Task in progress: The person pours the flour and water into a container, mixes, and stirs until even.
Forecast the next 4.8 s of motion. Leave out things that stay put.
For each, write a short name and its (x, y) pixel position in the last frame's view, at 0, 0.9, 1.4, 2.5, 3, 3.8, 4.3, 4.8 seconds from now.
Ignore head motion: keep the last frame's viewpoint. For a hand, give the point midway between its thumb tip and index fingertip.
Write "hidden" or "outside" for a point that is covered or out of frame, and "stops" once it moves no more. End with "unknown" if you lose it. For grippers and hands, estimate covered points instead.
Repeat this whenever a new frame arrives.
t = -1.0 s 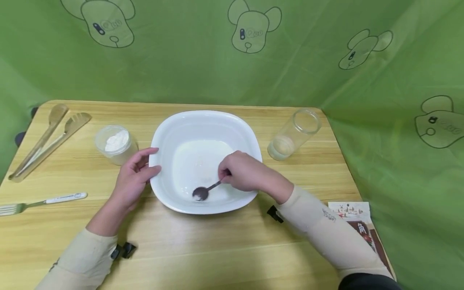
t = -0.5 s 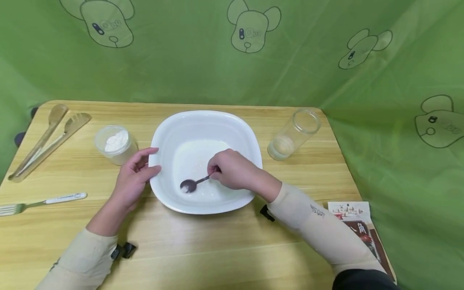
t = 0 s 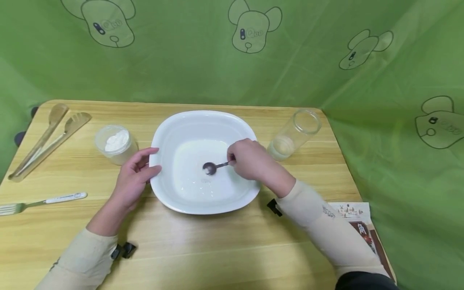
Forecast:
small metal spoon: (220, 165) (215, 176) (210, 167) (203, 169) (208, 161) (198, 185) (195, 185) (222, 169)
right hand: (243, 164) (241, 172) (237, 165) (228, 166) (232, 160) (223, 179) (221, 179) (246, 164)

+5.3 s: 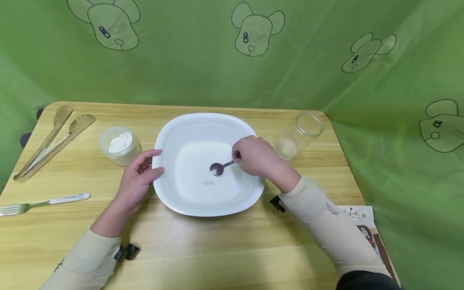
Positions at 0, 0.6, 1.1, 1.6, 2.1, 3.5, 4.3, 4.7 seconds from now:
small metal spoon: (226, 164) (214, 171) (224, 172) (219, 176) (208, 166) (200, 180) (218, 170) (228, 151)
right hand: (249, 161) (240, 166) (249, 165) (243, 165) (233, 162) (225, 173) (241, 163) (249, 150)

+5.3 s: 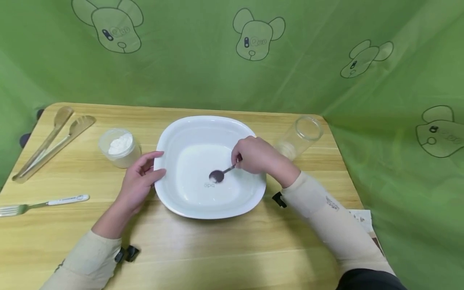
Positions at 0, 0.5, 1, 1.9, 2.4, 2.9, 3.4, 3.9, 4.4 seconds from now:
small metal spoon: (226, 171) (229, 173) (222, 173) (235, 157) (226, 167) (229, 146) (227, 153) (235, 161) (236, 169)
right hand: (249, 164) (250, 165) (245, 166) (254, 155) (249, 162) (247, 147) (244, 154) (254, 157) (254, 164)

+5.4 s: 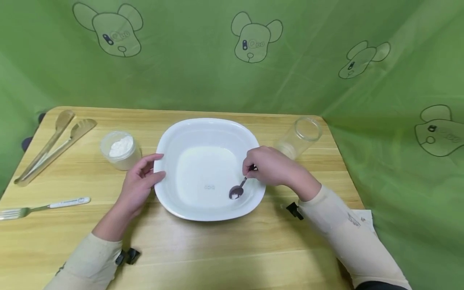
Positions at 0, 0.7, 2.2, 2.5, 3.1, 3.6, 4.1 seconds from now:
small metal spoon: (243, 184) (246, 177) (248, 175) (244, 176) (239, 172) (241, 180) (240, 174)
right hand: (258, 176) (267, 172) (268, 173) (261, 173) (257, 169) stops

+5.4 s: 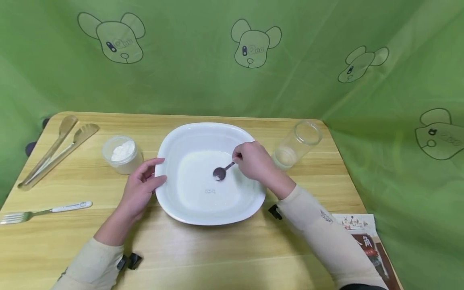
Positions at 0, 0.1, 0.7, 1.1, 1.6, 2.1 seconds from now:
small metal spoon: (228, 167) (235, 165) (225, 161) (227, 165) (246, 169) (263, 178)
right hand: (248, 159) (253, 158) (241, 158) (244, 163) (266, 167) (288, 177)

